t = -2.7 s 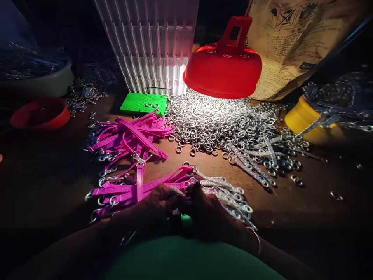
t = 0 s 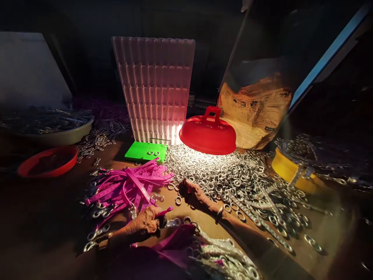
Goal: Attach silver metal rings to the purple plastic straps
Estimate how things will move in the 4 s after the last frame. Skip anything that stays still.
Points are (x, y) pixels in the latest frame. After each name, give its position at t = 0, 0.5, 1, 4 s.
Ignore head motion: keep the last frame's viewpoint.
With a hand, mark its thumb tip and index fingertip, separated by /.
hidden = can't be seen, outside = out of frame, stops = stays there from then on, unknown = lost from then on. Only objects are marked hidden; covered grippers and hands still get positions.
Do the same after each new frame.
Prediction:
purple plastic strap: hidden (157, 209) (166, 194) (176, 206)
silver metal ring: hidden hidden (191, 167) (184, 201)
right hand: (182, 189)/(183, 192) (184, 164)/(180, 161) (193, 169)/(191, 170) (183, 197)/(186, 202)

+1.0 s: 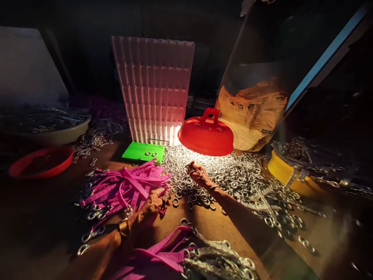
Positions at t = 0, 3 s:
purple plastic strap: (163, 195) (173, 207)
silver metal ring: (189, 168) (181, 202)
right hand: (190, 171)/(189, 172) (180, 198)/(183, 204)

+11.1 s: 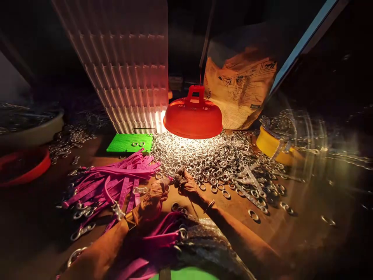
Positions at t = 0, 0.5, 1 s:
purple plastic strap: (167, 183) (167, 187) (163, 195)
silver metal ring: (177, 179) (174, 184) (170, 188)
right hand: (176, 174)/(177, 178) (173, 183)/(173, 185) (170, 182)/(172, 189)

